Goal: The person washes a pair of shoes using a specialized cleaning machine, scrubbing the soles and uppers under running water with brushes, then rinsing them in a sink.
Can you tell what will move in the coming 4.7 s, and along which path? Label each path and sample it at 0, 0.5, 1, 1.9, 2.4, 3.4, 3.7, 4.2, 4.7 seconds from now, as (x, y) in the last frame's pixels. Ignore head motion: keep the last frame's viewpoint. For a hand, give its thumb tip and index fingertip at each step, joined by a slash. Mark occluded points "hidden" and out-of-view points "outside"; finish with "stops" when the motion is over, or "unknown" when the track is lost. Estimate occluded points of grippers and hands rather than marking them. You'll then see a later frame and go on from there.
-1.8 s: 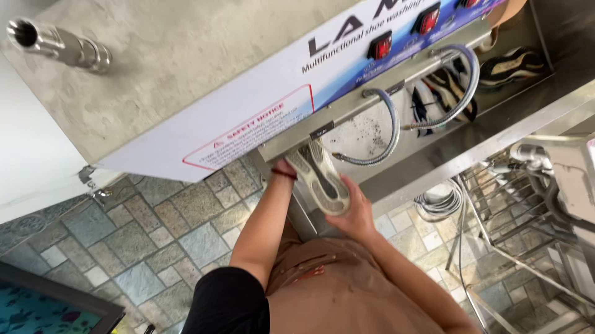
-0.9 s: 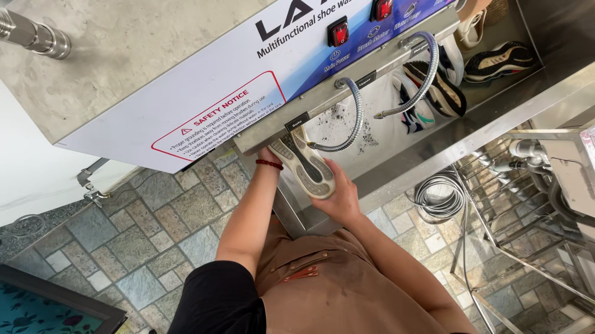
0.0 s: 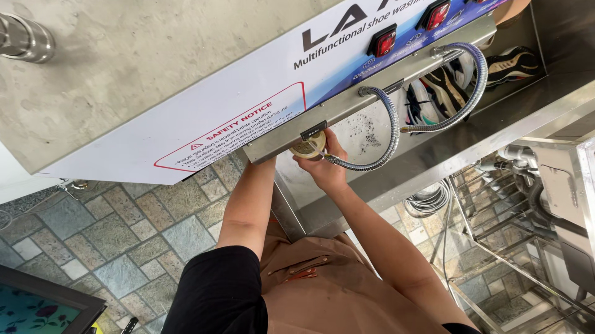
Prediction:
white sneaker with grey-patterned sole: (306, 142) (307, 138) hidden hidden (322, 118) (371, 156) (311, 176) (307, 163) (306, 170)
left hand: (259, 103)/(270, 96) (261, 112)/(272, 107) (269, 116)/(279, 110) (299, 150)/(288, 144) (309, 182)/(301, 168) (312, 191)/(305, 181) (269, 145)/(290, 138) (261, 122)/(276, 114) (262, 127)/(280, 122)
right hand: (295, 157)/(319, 126) (291, 141)/(310, 122) (294, 134)/(302, 128) (331, 119)/(339, 106) (336, 126)/(343, 107) (377, 181)/(378, 171) (331, 215)/(342, 179) (345, 175)/(329, 166) (334, 199)/(327, 176)

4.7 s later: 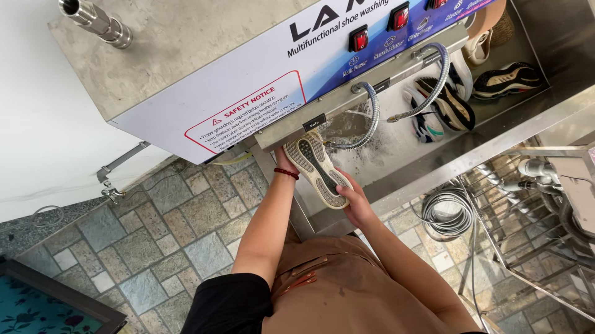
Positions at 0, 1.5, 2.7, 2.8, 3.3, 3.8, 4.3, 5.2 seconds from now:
white sneaker with grey-patterned sole: (316, 168) (313, 149) hidden hidden (314, 151) (309, 159) (317, 167) (325, 171)
left hand: (278, 133)/(294, 129) (270, 116)/(282, 107) (281, 143)/(289, 135) (281, 147)/(291, 139) (274, 133)/(287, 122) (271, 124)/(286, 114) (281, 132)/(296, 126) (294, 133)/(297, 133)
right hand: (339, 188)/(334, 171) (329, 155)/(326, 141) (319, 133)/(315, 129) (319, 130)/(318, 125) (329, 151)/(328, 139) (328, 145)/(318, 143) (337, 166)/(328, 164) (352, 170)/(323, 173)

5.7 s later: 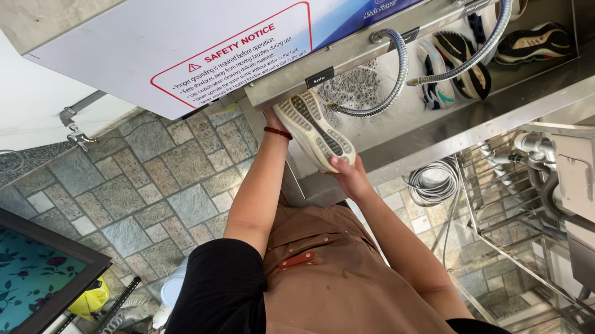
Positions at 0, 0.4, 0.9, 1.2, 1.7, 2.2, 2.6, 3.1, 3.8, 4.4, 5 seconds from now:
white sneaker with grey-patterned sole: (314, 129) (315, 135) (389, 147) (443, 154) outside (465, 155) (358, 153) (307, 122) (301, 124) (305, 133) (306, 133)
left hand: (265, 92)/(285, 86) (272, 90)/(301, 87) (330, 130)/(347, 115) (364, 141)/(391, 126) (500, 190)/(556, 137) (422, 199)/(413, 152) (343, 173)/(338, 157) (278, 66)/(291, 59) (271, 68)/(284, 62) (272, 78)/(283, 72) (271, 88)/(281, 81)
right hand: (337, 156)/(328, 142) (333, 175)/(339, 145) (459, 139)/(422, 130) (559, 125)/(493, 107) outside outside/(524, 89) (369, 133)/(363, 124) (317, 98)/(303, 101) (320, 91)/(307, 91) (324, 101)/(308, 92) (321, 100)/(309, 102)

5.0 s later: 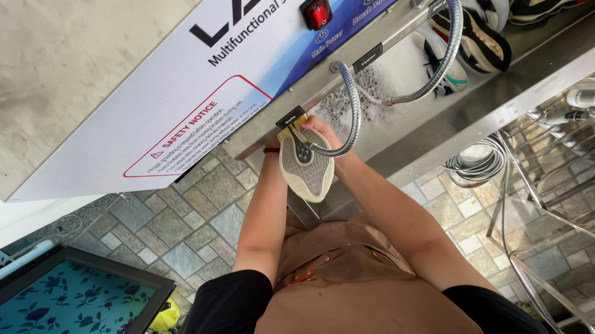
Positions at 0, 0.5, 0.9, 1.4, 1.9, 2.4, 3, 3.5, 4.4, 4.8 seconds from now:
white sneaker with grey-patterned sole: (304, 158) (315, 165) (322, 172) (315, 153) (312, 142) (305, 138) (293, 138) (291, 132) (309, 155) (317, 153)
left hand: (263, 118)/(273, 107) (261, 122)/(283, 115) (284, 134)/(296, 127) (269, 133)/(275, 124) (269, 109)/(276, 102) (259, 109)/(268, 100) (252, 106)/(261, 96) (251, 106)/(261, 95) (266, 123)/(276, 113) (272, 121)/(283, 113)
right hand: (305, 130)/(294, 133) (315, 144)/(292, 129) (325, 166)/(308, 134) (316, 192)/(333, 149) (307, 179)/(325, 140) (297, 170)/(318, 121) (285, 166)/(303, 117) (278, 155)/(299, 111) (309, 188)/(330, 154) (319, 194)/(342, 156)

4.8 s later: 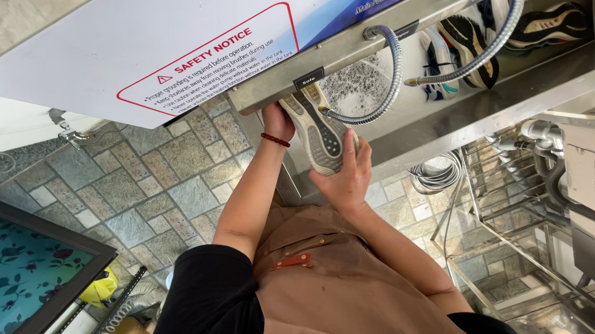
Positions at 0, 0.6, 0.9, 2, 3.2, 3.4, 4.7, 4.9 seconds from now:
white sneaker with grey-patterned sole: (318, 128) (393, 159) (452, 177) (537, 121) outside outside outside outside
left hand: (273, 87)/(286, 82) (361, 169)/(362, 125) (428, 203)/(429, 168) (499, 166)/(528, 176) outside outside outside outside
right hand: (317, 167)/(352, 131) (415, 188)/(441, 143) (462, 185)/(504, 155) (535, 125)/(496, 109) outside outside outside outside

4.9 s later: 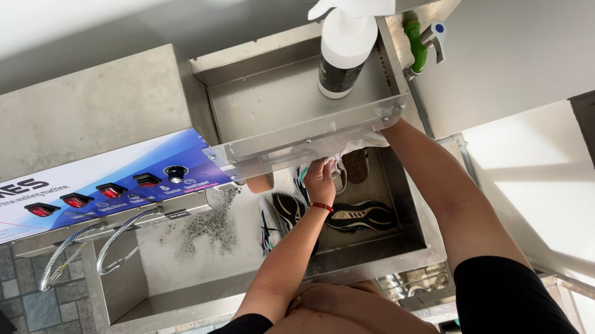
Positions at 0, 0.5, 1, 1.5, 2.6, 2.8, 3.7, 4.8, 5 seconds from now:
white sneaker with grey-patterned sole: (353, 142) (348, 141) (351, 141) (365, 139) (350, 142) (354, 142) (373, 144) (372, 157) (364, 163)
left hand: (330, 161)/(329, 160) (324, 161)/(322, 155) (329, 162)/(327, 159) (343, 161)/(337, 164) (324, 160)/(318, 156) (331, 157)/(325, 151) (350, 143)/(345, 137) (337, 145)/(337, 128) (345, 137)/(347, 127)
right hand: (341, 106)/(343, 89) (338, 103)/(342, 87) (342, 103)/(345, 87) (350, 100)/(353, 83) (340, 113)/(342, 96) (342, 112)/(345, 95) (360, 141)/(358, 128) (376, 151)/(385, 126) (374, 159)/(382, 140)

